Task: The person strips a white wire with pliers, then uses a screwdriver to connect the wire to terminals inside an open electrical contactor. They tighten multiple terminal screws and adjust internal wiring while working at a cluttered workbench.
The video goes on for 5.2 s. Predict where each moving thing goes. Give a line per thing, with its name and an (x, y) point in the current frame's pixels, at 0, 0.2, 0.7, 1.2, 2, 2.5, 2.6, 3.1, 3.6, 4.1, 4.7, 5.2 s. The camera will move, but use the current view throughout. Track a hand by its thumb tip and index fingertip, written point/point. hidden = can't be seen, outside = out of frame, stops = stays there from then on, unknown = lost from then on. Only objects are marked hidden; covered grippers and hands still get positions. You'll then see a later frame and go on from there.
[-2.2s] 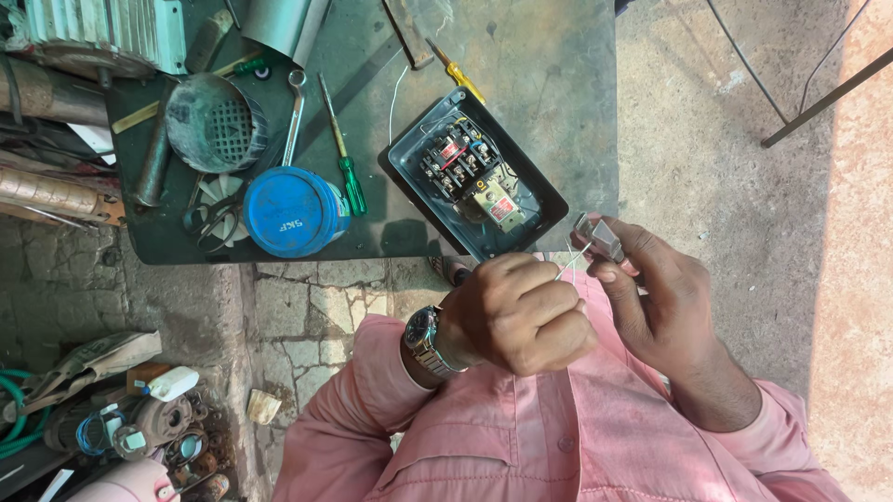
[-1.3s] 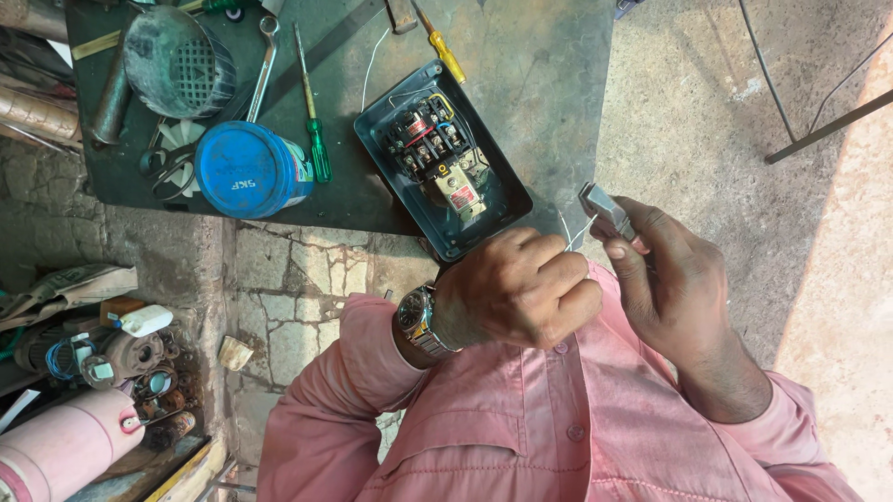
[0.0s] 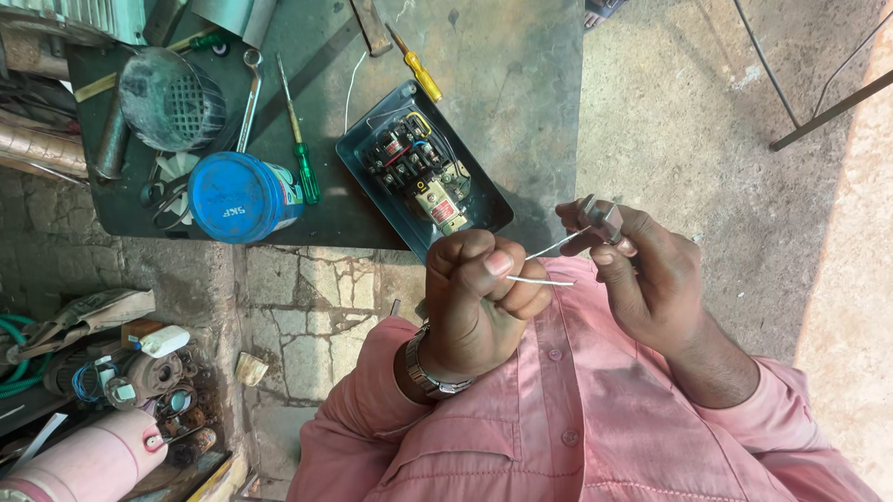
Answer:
red-handled pliers: (603, 223) (605, 224) (599, 208) (601, 207) (600, 190) (602, 132) (566, 134) (554, 65) stops
short white wire: (519, 276) (528, 272) (528, 251) (527, 249) (537, 264) (476, 300) (470, 303) (456, 294) (409, 278) (405, 278) (358, 274) (325, 268)
left hand: (506, 257)/(465, 284) (517, 254)/(473, 283) (516, 230)/(482, 262) (517, 228)/(482, 261) (525, 249)/(488, 285) (461, 281)/(434, 308) (453, 284)/(427, 310) (450, 306)/(399, 325) (407, 298)/(361, 322) (408, 301)/(359, 321) (361, 295)/(335, 312) (328, 288)/(337, 272)
right hand: (598, 244)/(592, 207) (595, 243)/(590, 201) (582, 221)/(590, 179) (582, 221)/(593, 179) (607, 191)/(619, 177) (594, 130)/(595, 142) (551, 121)/(559, 133) (524, 248)/(512, 230) (607, 55)/(613, 87) (447, 256)/(441, 236) (562, 110)/(589, 54) (461, 45)/(470, 25)

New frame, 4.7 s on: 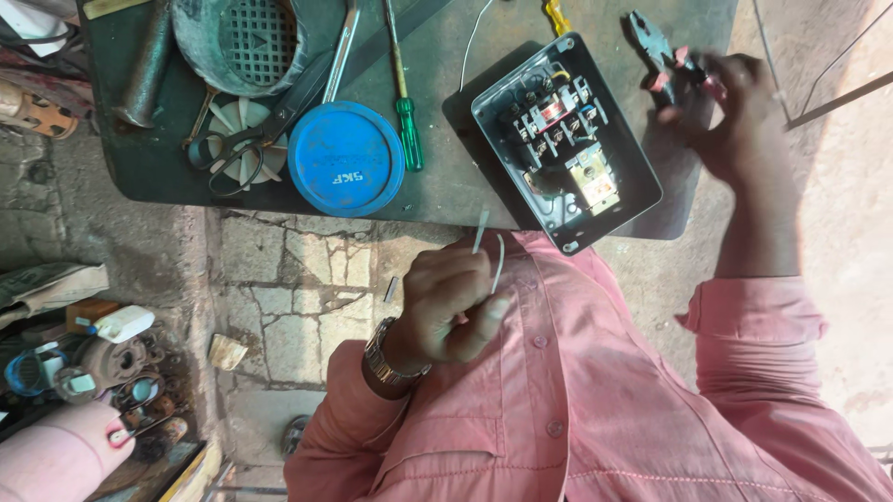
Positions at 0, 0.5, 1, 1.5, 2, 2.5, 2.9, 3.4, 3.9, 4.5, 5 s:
short white wire: (495, 268) (451, 259) (428, 204) (481, 126) (493, 128) (491, 128) (484, 122) (480, 126) (468, 142) (483, 153) (479, 149)
yellow-handled screwdriver: (555, 17) (555, 17) (561, 72) (567, 128) (559, 121) (529, 134) (520, 137) (508, 141) (537, 131) (548, 123) (539, 128)
left hand: (503, 293)/(459, 312) (457, 283)/(468, 264) (450, 233)/(444, 198) (502, 162)/(496, 119) (508, 160)/(508, 129) (508, 159)/(503, 133) (505, 156)/(496, 130) (500, 154)/(492, 129) (471, 154)/(485, 148) (478, 169)/(492, 163) (480, 169)/(490, 152)
right hand: (664, 106)/(710, 52) (571, 16)/outside unknown

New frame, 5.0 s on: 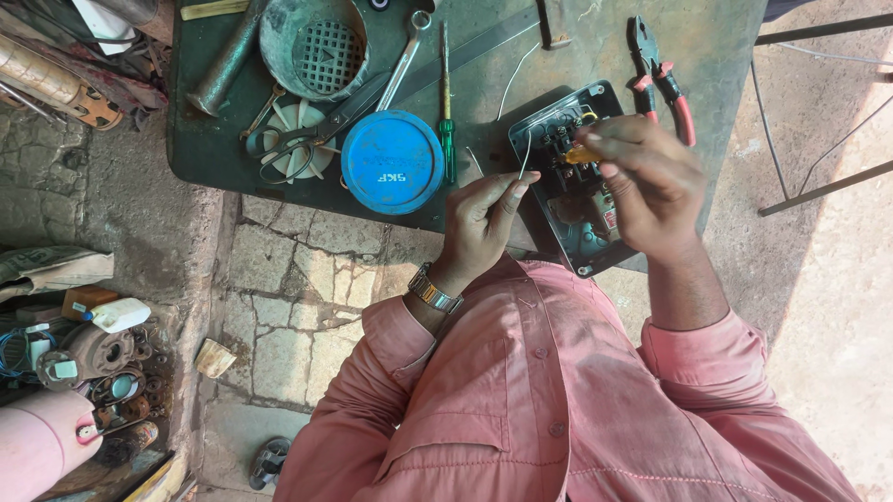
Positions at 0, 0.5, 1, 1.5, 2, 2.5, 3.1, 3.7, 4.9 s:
short white wire: (523, 167) (527, 168) (559, 202) (553, 211) (555, 213) (555, 220) (562, 235) (546, 238) (523, 222)
yellow-handled screwdriver: (580, 155) (597, 150) (625, 177) (619, 180) (613, 182) (604, 192) (608, 200) (599, 199) (588, 195)
left hand: (523, 184)/(532, 172) (531, 188)/(539, 172) (558, 213)/(558, 204) (554, 227)/(558, 201) (566, 233)/(556, 221) (560, 237)/(552, 236) (568, 251)/(563, 243) (560, 238)/(555, 230) (534, 219)/(531, 214)
right hand: (590, 164)/(589, 144) (620, 136)/(610, 125) (602, 180)/(596, 179) (599, 199)/(595, 194) (575, 202)/(569, 189) (570, 207)/(562, 203) (581, 221)/(572, 216) (574, 218)/(571, 214) (560, 212)/(560, 202)

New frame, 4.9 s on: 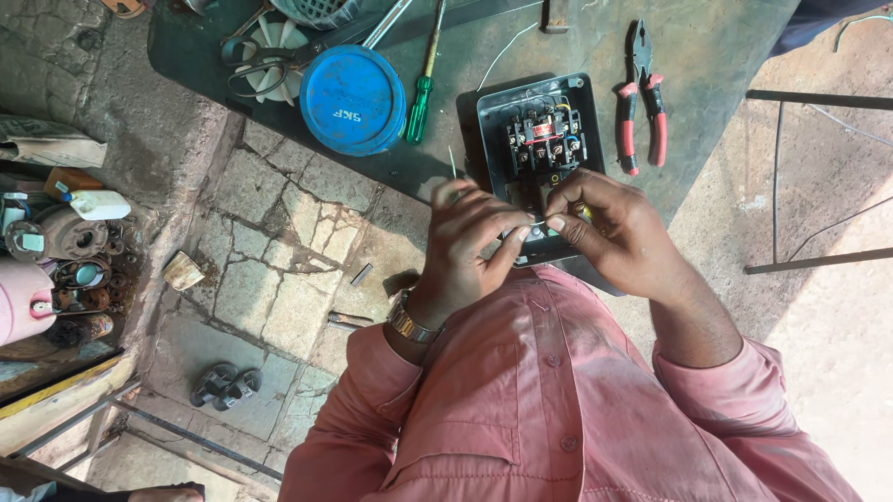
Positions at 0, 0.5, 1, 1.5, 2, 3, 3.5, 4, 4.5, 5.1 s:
short white wire: (513, 227) (480, 190) (478, 242) (445, 246) (444, 211) (498, 186) (498, 178) (511, 168) (526, 157) (512, 186)
yellow-handled screwdriver: (585, 213) (574, 217) (564, 221) (562, 235) hidden hidden hidden hidden (597, 220) (658, 235)
left hand: (526, 226)/(524, 221) (507, 220)/(515, 216) (511, 228)/(511, 217) (499, 225)/(501, 221) (506, 224)/(507, 219) (529, 244)/(539, 222) (530, 231)/(531, 222) (535, 230)/(542, 214) (538, 230)/(539, 219) (532, 222)/(532, 212)
right hand: (553, 225)/(555, 214) (541, 236)/(542, 229) (533, 230)/(530, 222) (528, 232)/(530, 226) (533, 246)/(533, 238) (558, 242)/(554, 242) (550, 242)/(546, 237) (547, 238)/(549, 233) (577, 231)/(585, 216) (629, 219)/(630, 214)

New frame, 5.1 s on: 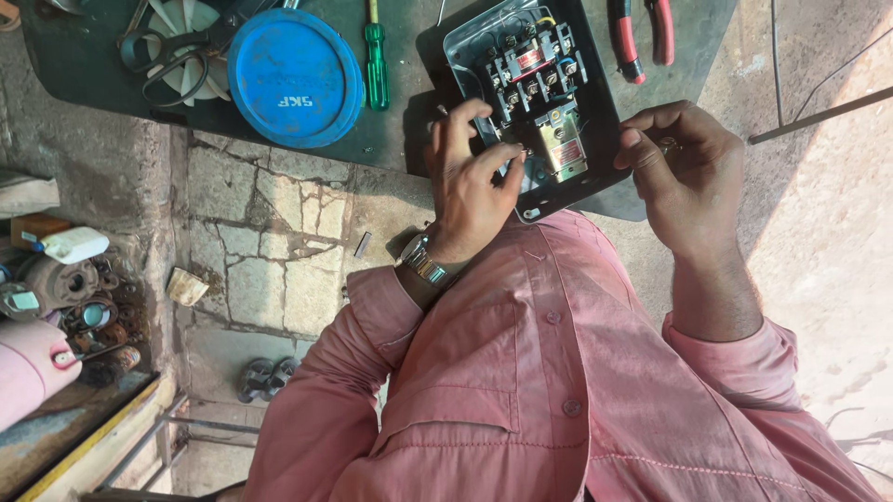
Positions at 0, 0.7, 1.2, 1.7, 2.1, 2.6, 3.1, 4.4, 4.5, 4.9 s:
short white wire: (491, 125) (472, 101) (474, 89) (473, 87) (471, 87) (470, 86) (467, 83) (441, 93) stops
yellow-handled screwdriver: (667, 145) (591, 137) (540, 145) (531, 153) (527, 152) (523, 154) (522, 149) (498, 131) stops
left hand: (521, 162)/(520, 151) (512, 166)/(505, 156) (511, 166)/(503, 158) (509, 163)/(501, 158) (510, 160)/(507, 145) (515, 159)/(506, 144) (515, 161)/(500, 162) (494, 147)/(484, 147) (494, 147)/(484, 146) (493, 141)/(485, 139)
right hand: (630, 134)/(631, 128) (638, 125)/(639, 104) (555, 138)/(558, 131) (542, 153)/(539, 143) (531, 179)/(536, 141) (528, 183)/(537, 150) (528, 160)/(540, 140) (510, 138)/(518, 119) (511, 135)/(518, 117) (514, 124)/(519, 111)

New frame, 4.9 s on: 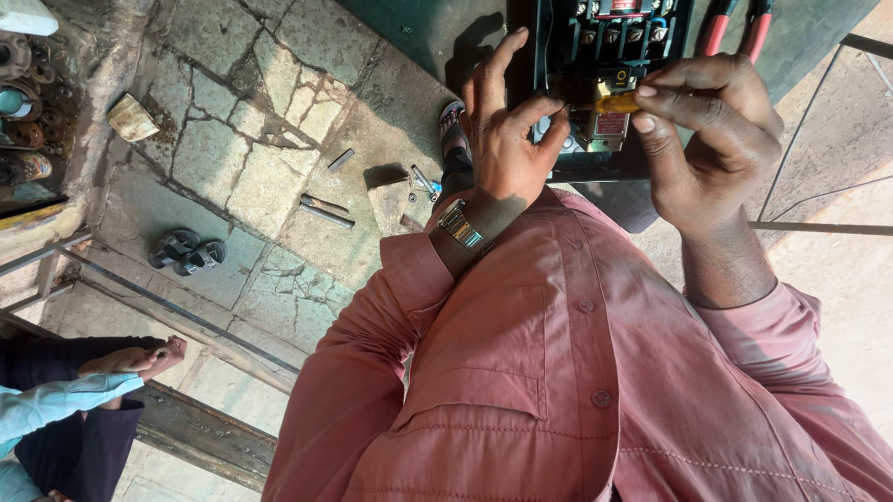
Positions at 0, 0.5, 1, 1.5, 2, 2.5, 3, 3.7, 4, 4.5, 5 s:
short white wire: (546, 45) (547, 47) (539, 65) (559, 80) (581, 67) (590, 95) (615, 122) (628, 113) (602, 103) (574, 59) (553, 63)
yellow-handled screwdriver: (617, 103) (623, 101) (616, 114) (641, 131) (647, 125) (692, 86) (710, 90) (732, 86) (739, 87) (750, 89) (738, 140)
left hand: (563, 119)/(559, 113) (569, 127)/(566, 114) (563, 133)/(558, 123) (579, 141)/(573, 134) (582, 137)/(586, 125) (585, 161)/(589, 153) (584, 193)/(588, 185) (583, 167)/(588, 160) (577, 155)/(581, 146) (574, 126)/(569, 118) (569, 121)/(560, 121)
right hand: (631, 107)/(645, 96) (642, 105)/(651, 89) (628, 128)/(640, 111) (666, 139)/(676, 122) (670, 132)/(675, 115) (634, 84)/(637, 50) (644, 90)/(625, 74) (651, 69)/(657, 55) (614, 62)/(609, 49) (680, 56)/(702, 12) (680, 97)/(690, 82)

